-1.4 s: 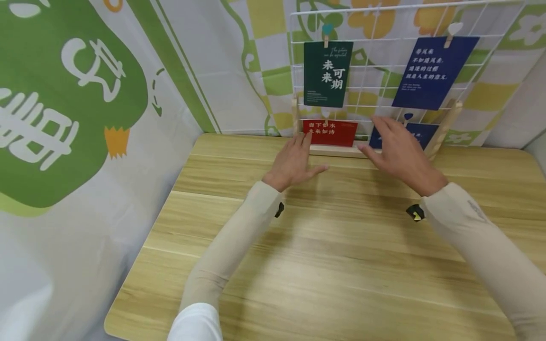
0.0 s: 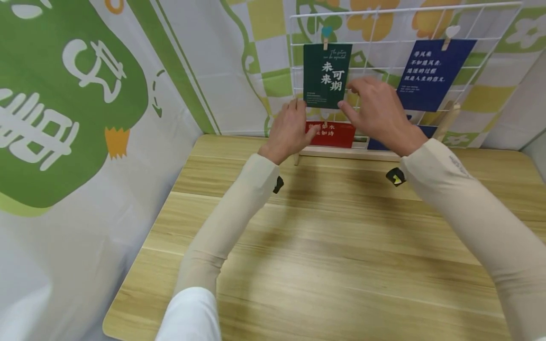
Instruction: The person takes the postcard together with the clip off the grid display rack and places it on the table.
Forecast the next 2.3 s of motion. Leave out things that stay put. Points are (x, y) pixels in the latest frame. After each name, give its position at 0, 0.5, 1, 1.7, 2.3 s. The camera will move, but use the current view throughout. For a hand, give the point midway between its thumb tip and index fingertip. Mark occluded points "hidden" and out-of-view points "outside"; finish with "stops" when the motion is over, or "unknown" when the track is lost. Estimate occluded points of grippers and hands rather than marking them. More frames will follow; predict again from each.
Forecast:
left hand: (304, 119) (301, 109) (299, 102) (298, 92) (300, 88)
right hand: (335, 98) (329, 85) (323, 75) (320, 56) (314, 29)

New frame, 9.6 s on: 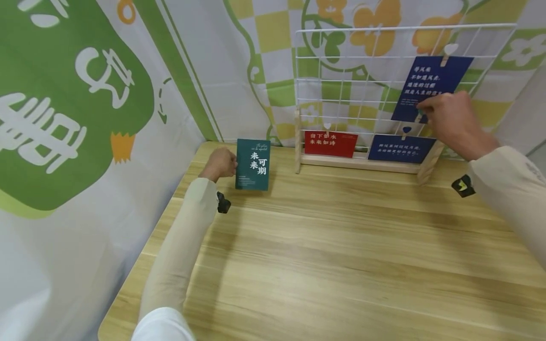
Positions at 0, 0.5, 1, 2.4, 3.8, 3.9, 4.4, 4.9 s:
dark green postcard: (253, 165) (247, 174) (245, 179) (239, 190) (234, 194) stops
teal heart wooden clip: (420, 114) (431, 124) (442, 135) (457, 165) (456, 185) (456, 185) (454, 188) (454, 189)
left hand: (228, 169) (225, 176) (220, 181) (217, 192) (211, 195) stops
right hand: (412, 108) (424, 118) (433, 127) (447, 157) (446, 177) (446, 178) (444, 182) (443, 183)

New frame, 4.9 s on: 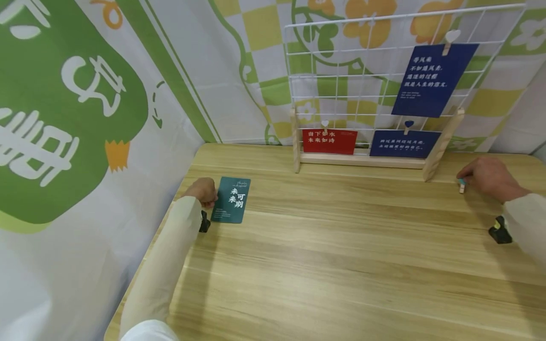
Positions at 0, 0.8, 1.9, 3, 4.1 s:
dark green postcard: (231, 200) (229, 200) (222, 206) stops
left hand: (209, 199) (207, 199) (203, 201) (217, 193) (246, 176)
right hand: (450, 178) (450, 181) (452, 181) (461, 169) (465, 142)

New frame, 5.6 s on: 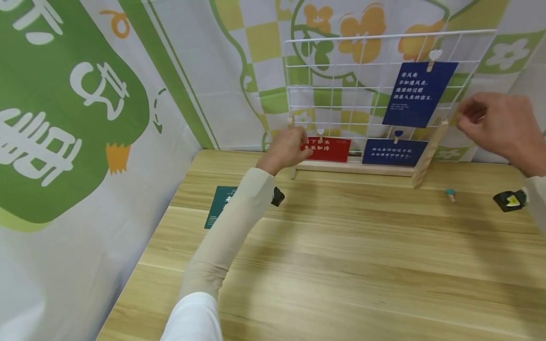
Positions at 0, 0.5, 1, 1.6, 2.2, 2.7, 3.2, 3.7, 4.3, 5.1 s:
left hand: (301, 149) (318, 141) (331, 133) (347, 126) (356, 124) (361, 119) (368, 115) (372, 112) (377, 109) (381, 104)
right hand: (451, 118) (452, 101) (452, 86) (450, 69) (439, 61) (431, 57) (427, 57) (420, 59) stops

